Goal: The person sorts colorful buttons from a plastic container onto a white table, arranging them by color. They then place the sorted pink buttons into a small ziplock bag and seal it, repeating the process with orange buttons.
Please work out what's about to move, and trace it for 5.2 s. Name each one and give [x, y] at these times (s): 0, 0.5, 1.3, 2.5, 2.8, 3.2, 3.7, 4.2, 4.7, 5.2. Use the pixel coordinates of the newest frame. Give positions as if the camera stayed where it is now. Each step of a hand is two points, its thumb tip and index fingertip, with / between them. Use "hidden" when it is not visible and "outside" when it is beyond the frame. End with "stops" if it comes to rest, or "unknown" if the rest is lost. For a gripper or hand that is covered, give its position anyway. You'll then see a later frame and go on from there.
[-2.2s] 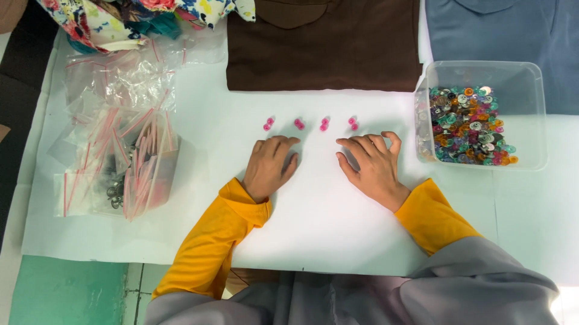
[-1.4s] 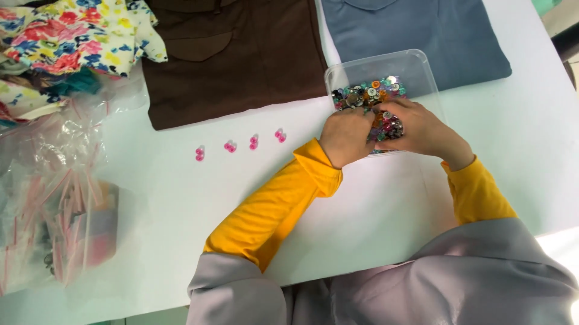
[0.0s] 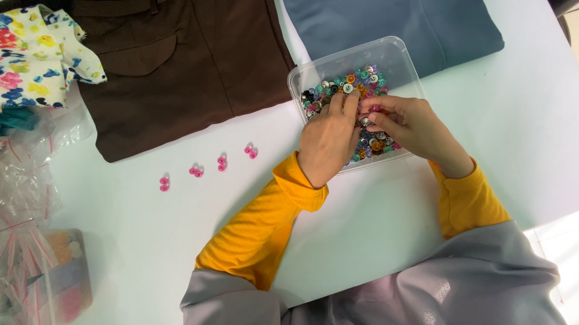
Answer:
single pink button: hidden hidden [358, 121] [358, 112] [345, 118] [243, 180] [110, 210] [137, 203] [141, 197] [141, 197]
single pink button: [375, 108] hidden hidden [379, 108] [378, 103] [295, 133] [206, 166] [131, 193] [127, 198] [127, 198]
left hand: [354, 129]/[355, 94] [357, 134]/[373, 114] [355, 128]/[356, 120] [359, 120]/[363, 108] [350, 120]/[353, 111] [246, 180]/[247, 178] [114, 213]/[107, 209] [141, 207]/[129, 201] [126, 209]/[113, 200] [87, 181]/[72, 167]
right hand: [371, 120]/[360, 106] [369, 129]/[361, 129] [366, 129]/[363, 106] [379, 114]/[364, 102] [372, 111]/[373, 99] [289, 189]/[280, 190] [161, 213]/[157, 217] [142, 189]/[135, 189] [129, 195]/[116, 193] [88, 158]/[64, 137]

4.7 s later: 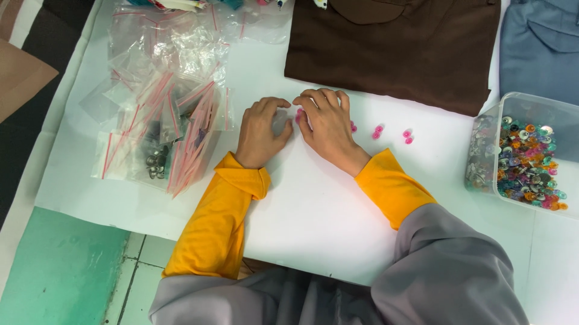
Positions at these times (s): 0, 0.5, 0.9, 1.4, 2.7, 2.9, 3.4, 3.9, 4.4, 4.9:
small clear ziplock bag: [264, 68] [264, 68] [255, 63] [336, 91] [345, 105] [345, 108] [350, 123] [351, 117] stops
left hand: [288, 122]/[288, 108] [259, 81]/[261, 62] [268, 79]/[266, 57] [305, 104]/[307, 94] [323, 113]/[305, 100] [327, 128]/[317, 107] [332, 137]/[339, 110] [332, 133]/[336, 104] [336, 133]/[341, 107] [332, 130]/[341, 106]
right hand: [304, 112]/[296, 104] [270, 62]/[265, 34] [282, 71]/[279, 76] [331, 78]/[337, 59] [342, 120]/[338, 121] [336, 122]/[335, 128] [325, 133]/[334, 125] [333, 128]/[328, 127] [341, 122]/[341, 134] [342, 125]/[335, 119]

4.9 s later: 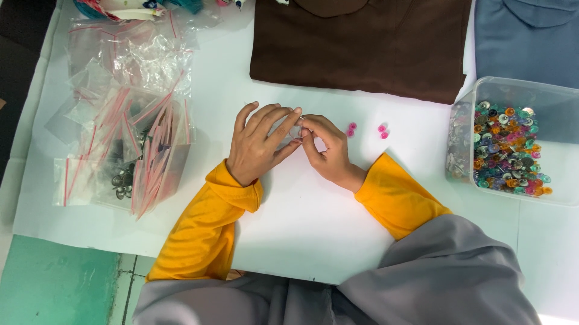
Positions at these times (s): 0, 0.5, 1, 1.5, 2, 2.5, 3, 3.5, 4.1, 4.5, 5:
small clear ziplock bag: [293, 131] [287, 125] [251, 93] [247, 93] [281, 119] [234, 98] [274, 112] [276, 113] [297, 101] [274, 118] [302, 145]
pair of pink buttons: [291, 121] [291, 121] [291, 121] [291, 121] [297, 121] [305, 120] [312, 119] hidden hidden hidden hidden
left hand: [298, 135]/[300, 111] [294, 133]/[292, 108] [268, 111]/[228, 64] [266, 107]/[240, 71] [298, 136]/[282, 95] [253, 96]/[214, 74] [292, 123]/[271, 88] [295, 124]/[273, 91] [286, 105]/[310, 79] [264, 115]/[286, 93] [293, 133]/[329, 129]
right hand: [306, 129]/[298, 125] [290, 139]/[285, 134] [274, 128]/[268, 115] [270, 132]/[263, 127] [298, 123]/[289, 105] [288, 130]/[278, 126] [308, 124]/[310, 115] [317, 128]/[310, 120] [302, 145]/[306, 142] [302, 164]/[301, 158] [325, 136]/[319, 135]

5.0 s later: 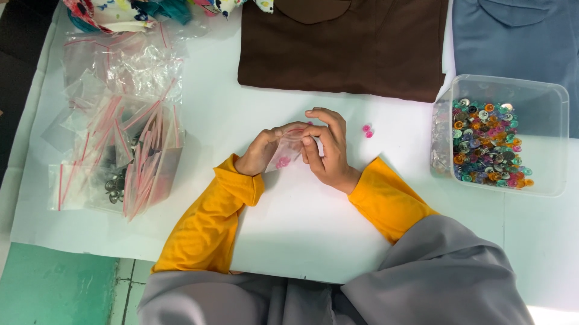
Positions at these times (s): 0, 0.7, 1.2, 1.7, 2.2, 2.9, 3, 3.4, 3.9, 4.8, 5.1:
small clear ziplock bag: [288, 147] [255, 114] [295, 146] [271, 121] [304, 152] [284, 131] [284, 132] [302, 153] [315, 138] [316, 108] [320, 111]
pair of pink buttons: [339, 129] [339, 129] [339, 129] [338, 128] [330, 118] hidden hidden hidden hidden hidden hidden
pair of pink buttons: [367, 131] [367, 131] hidden hidden hidden [364, 128] [357, 124] [313, 138] hidden hidden hidden
left hand: [279, 136]/[314, 131] [232, 87]/[274, 87] [286, 120]/[319, 129] [253, 95]/[288, 93] [301, 126]/[332, 136] [271, 102]/[306, 107] [272, 103]/[307, 108] [298, 127]/[329, 138] [312, 141]/[323, 134] [308, 126]/[312, 121] [310, 129]/[310, 124]
right hand: [308, 137]/[304, 137] [310, 137]/[302, 131] [312, 128]/[305, 119] [338, 135]/[334, 123] [332, 127]/[327, 116] [366, 132]/[363, 130] [358, 127]/[355, 127] [321, 139]/[315, 125] [327, 133]/[327, 129] [316, 120]/[313, 119] [314, 129]/[311, 122]

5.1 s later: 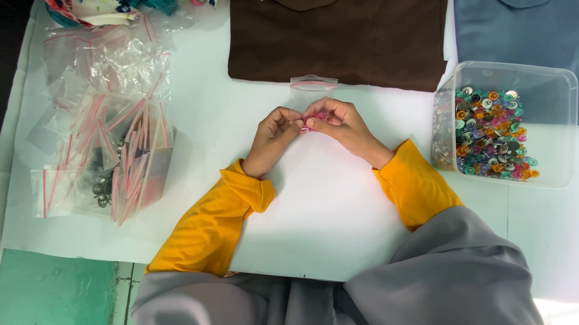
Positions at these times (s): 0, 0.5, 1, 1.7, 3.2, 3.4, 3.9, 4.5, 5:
small clear ziplock bag: [313, 103] [314, 104] [320, 102] [316, 100] [311, 104] [307, 107] [312, 117] [322, 111] [321, 114]
left hand: [303, 122]/[303, 117] [310, 130]/[304, 117] [313, 132]/[306, 117] [306, 126]/[304, 123] [315, 127]/[311, 119] [313, 126]/[310, 122] [311, 124]/[310, 125] [318, 130]/[313, 113] [314, 131]/[313, 126]
right hand: [307, 122]/[304, 115] [311, 120]/[311, 113] [315, 122]/[314, 110] [317, 116]/[314, 110] [319, 117]/[316, 112] [313, 122]/[311, 117] [312, 125]/[311, 112] [316, 118]/[317, 102] [316, 125]/[317, 107]

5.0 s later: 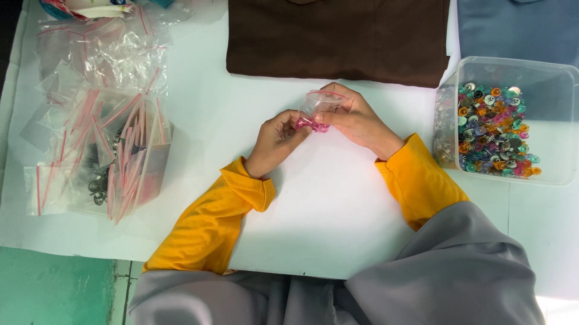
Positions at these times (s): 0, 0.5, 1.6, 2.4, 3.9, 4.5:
small clear ziplock bag: [319, 111] [316, 112] [328, 105] [312, 99] [318, 109] [316, 109]
left hand: [312, 128]/[311, 123] [309, 133]/[309, 131] [313, 127]/[312, 120] [309, 127]/[307, 120] [305, 119]/[306, 119] [302, 118]/[304, 121]
right hand: [314, 122]/[315, 103] [310, 123]/[313, 103] [311, 115]/[319, 100] [320, 108]/[318, 99] [311, 121]/[310, 104] [309, 121]/[314, 104]

